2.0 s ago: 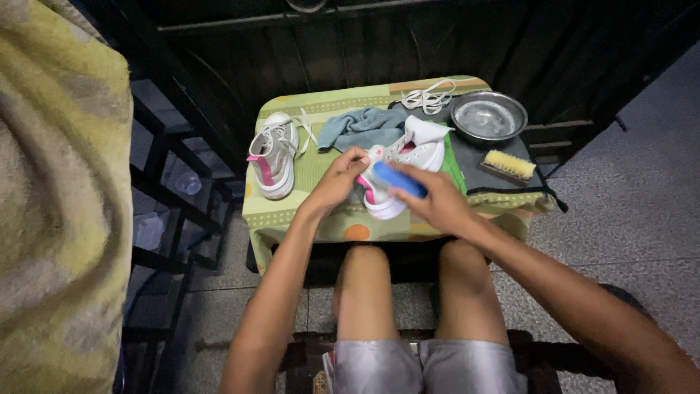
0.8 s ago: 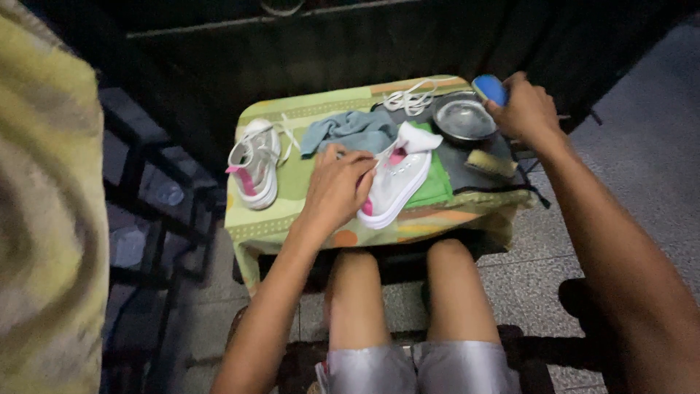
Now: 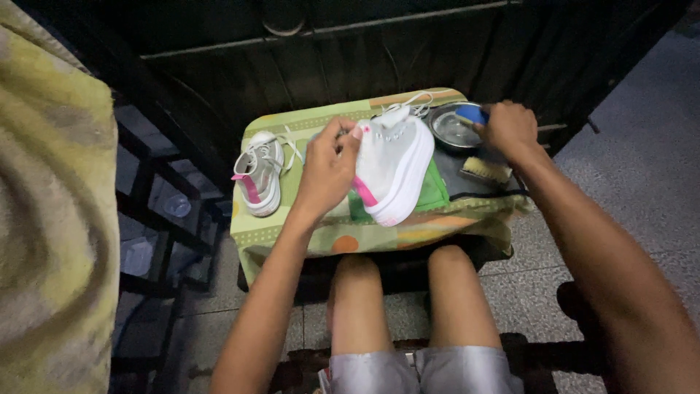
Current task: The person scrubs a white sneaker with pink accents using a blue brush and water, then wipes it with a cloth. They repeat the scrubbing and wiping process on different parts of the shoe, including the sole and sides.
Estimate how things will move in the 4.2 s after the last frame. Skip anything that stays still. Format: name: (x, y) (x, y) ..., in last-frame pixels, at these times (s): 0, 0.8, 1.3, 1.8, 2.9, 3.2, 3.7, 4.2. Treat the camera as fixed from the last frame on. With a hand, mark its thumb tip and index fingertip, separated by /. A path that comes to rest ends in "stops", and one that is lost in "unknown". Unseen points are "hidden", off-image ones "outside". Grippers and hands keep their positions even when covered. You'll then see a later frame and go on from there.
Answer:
white unlaced sneaker with pink accents: (392, 166) (377, 173) (363, 177) (360, 177) (365, 176) (364, 174) (369, 174) (370, 175)
blue scrub brush: (477, 116) (467, 117) (389, 162) (384, 168) (377, 178) (376, 202) (386, 186) (387, 192)
left hand: (353, 133)/(363, 133) (356, 174)/(361, 171) (352, 171)/(361, 174) (321, 156)/(378, 174) (310, 161)/(372, 177) (345, 160)/(374, 177) (356, 171)/(370, 172) (358, 172)/(372, 175)
right hand: (477, 126)/(485, 115) (458, 127)/(463, 99) (381, 179)/(373, 150) (375, 183)/(367, 154) (368, 199)/(356, 173) (375, 209)/(359, 190) (379, 193)/(368, 175) (379, 200)/(377, 189)

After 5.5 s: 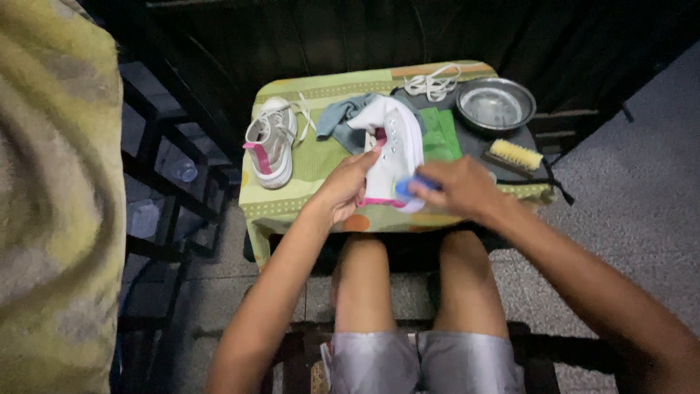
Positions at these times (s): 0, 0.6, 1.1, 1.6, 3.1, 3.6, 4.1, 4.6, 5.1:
white unlaced sneaker with pink accents: (392, 155) (392, 163) (395, 169) (404, 166) (398, 169) (401, 171) stops
blue scrub brush: (420, 187) (426, 172) (418, 198) (420, 210) (427, 156) (418, 170) (398, 193) (425, 157) (456, 125)
left hand: (377, 153)/(388, 162) (380, 147)/(390, 158) (394, 167)/(399, 179) (396, 169)/(405, 179) (398, 164)/(403, 164) (372, 135)/(417, 169) (368, 131)/(415, 168) (387, 135)/(414, 161) (396, 190)/(401, 163)
right hand: (410, 196)/(413, 184) (419, 171)/(428, 158) (406, 191)/(416, 186) (399, 210)/(412, 203) (429, 140)/(443, 150) (421, 145)/(431, 162) (404, 168)/(415, 182) (424, 143)/(436, 160) (459, 104)/(472, 127)

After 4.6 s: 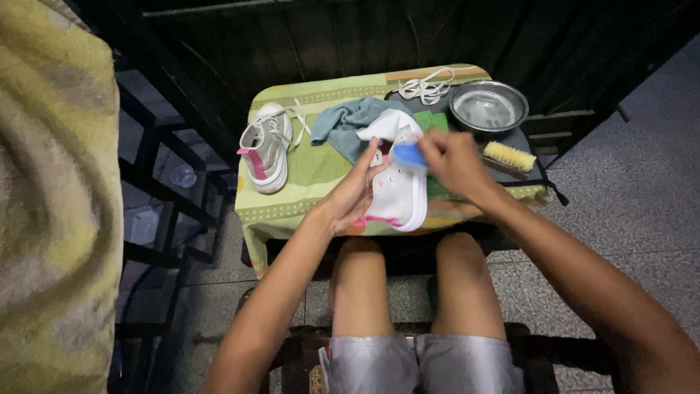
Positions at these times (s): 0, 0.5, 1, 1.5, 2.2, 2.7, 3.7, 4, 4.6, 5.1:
white unlaced sneaker with pink accents: (396, 173) (398, 173) (395, 193) (397, 173) (391, 179) stops
blue scrub brush: (418, 159) (448, 126) (505, 103) (501, 98) (425, 164) (418, 181) (436, 139) (430, 148) (434, 134) (435, 136)
left hand: (378, 137)/(407, 163) (389, 192)/(394, 165) (376, 193)/(386, 181) (378, 174)/(396, 162) (380, 175)/(391, 168) (382, 173)/(390, 166) (386, 178)/(394, 166) (391, 189)/(402, 170) stops
right hand: (416, 144)/(429, 161) (451, 105)/(464, 128) (507, 115)/(516, 96) (502, 110)/(513, 94) (417, 173)/(402, 141) (426, 169)/(415, 138) (422, 158)/(416, 131) (424, 159)/(413, 131) (427, 152)/(418, 122) (426, 153)/(415, 122)

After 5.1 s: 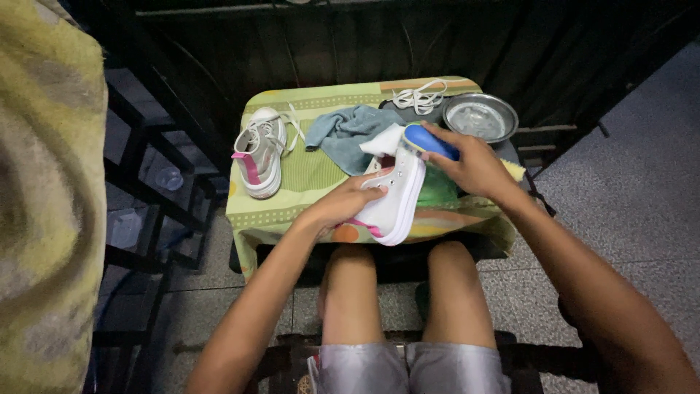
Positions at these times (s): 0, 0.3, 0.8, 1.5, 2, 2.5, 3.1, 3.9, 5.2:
blue scrub brush: (433, 144) (431, 148) (417, 162) (406, 184) (417, 167) (400, 183) (406, 179) (400, 183) (401, 186)
left hand: (388, 191)/(397, 175) (389, 189)/(398, 174) (392, 191)/(394, 177) (373, 199)/(389, 184) (373, 205)/(385, 203) (376, 196)/(393, 198) (366, 192)/(379, 193) (372, 177)/(382, 182) (364, 177)/(377, 174)
right hand: (423, 161)/(413, 131) (421, 163)/(411, 131) (409, 176)/(399, 144) (400, 192)/(387, 154) (412, 183)/(405, 146) (396, 196)/(387, 157) (395, 201)/(377, 157) (395, 206)/(376, 168) (400, 207)/(383, 176)

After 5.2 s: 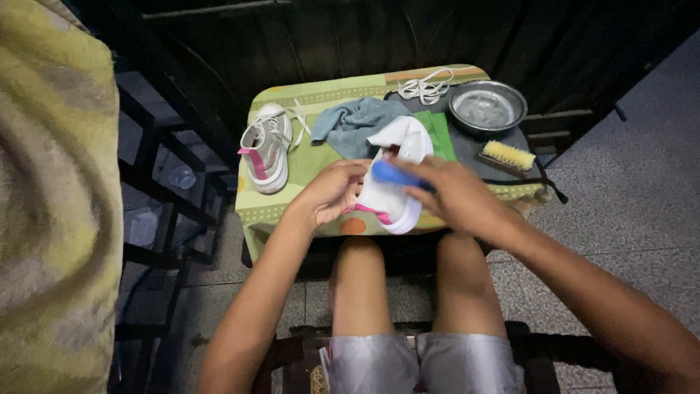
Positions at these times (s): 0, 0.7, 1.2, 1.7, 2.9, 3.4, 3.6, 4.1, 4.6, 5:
white unlaced sneaker with pink accents: (395, 178) (403, 174) (398, 172) (398, 170) (398, 174) (403, 175) (406, 176) (363, 139) (330, 128) (364, 160)
blue scrub brush: (405, 176) (404, 213) (408, 219) (412, 210) (425, 156) (439, 148) (457, 135) (441, 136) (443, 151) (443, 151)
light blue cloth: (354, 124) (354, 124) (354, 124) (354, 124) (354, 124) (354, 124) (354, 124) (354, 124) (382, 145) (408, 80)
left hand: (369, 170)/(382, 166) (379, 174)/(393, 177) (373, 165)/(390, 171) (371, 164)/(385, 169) (381, 169)/(393, 166) (384, 171)/(399, 161) (385, 170)/(401, 160) (335, 122)/(344, 108) (300, 108)/(308, 95) (344, 146)/(357, 134)
right hand: (404, 198)/(386, 168) (405, 219)/(387, 196) (413, 228)/(393, 210) (411, 226)/(395, 215) (419, 175)/(405, 149) (434, 161)/(420, 132) (446, 153)/(435, 126) (443, 150)/(433, 123) (379, 118)/(379, 106) (430, 55)/(438, 48)

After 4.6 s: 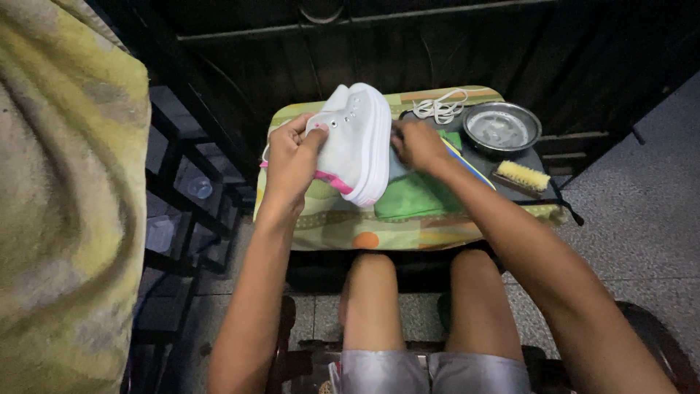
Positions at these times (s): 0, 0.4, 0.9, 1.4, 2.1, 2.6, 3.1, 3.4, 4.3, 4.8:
white unlaced sneaker with pink accents: (350, 146) (381, 176) (388, 198) (380, 201) (385, 194) stops
light blue cloth: (398, 162) (428, 103) (413, 153) (425, 184) (413, 198) (415, 193) (403, 190) stops
left hand: (322, 127)/(330, 115) (363, 163)/(376, 152) (373, 184)/(372, 181) (366, 182)/(374, 182) (366, 185)/(376, 180) (366, 184)/(376, 181) (359, 174)/(375, 174) (366, 159)/(380, 171) (374, 183)/(380, 196) (377, 196)/(386, 189)
right hand: (395, 136)/(395, 125) (447, 80)/(456, 73) (410, 169)/(407, 141) (401, 179)/(409, 160) (390, 185)/(395, 167) (378, 214)/(375, 189) (366, 199)/(378, 166) (371, 209)/(373, 177) (386, 196)/(384, 168) (394, 219)/(392, 188)

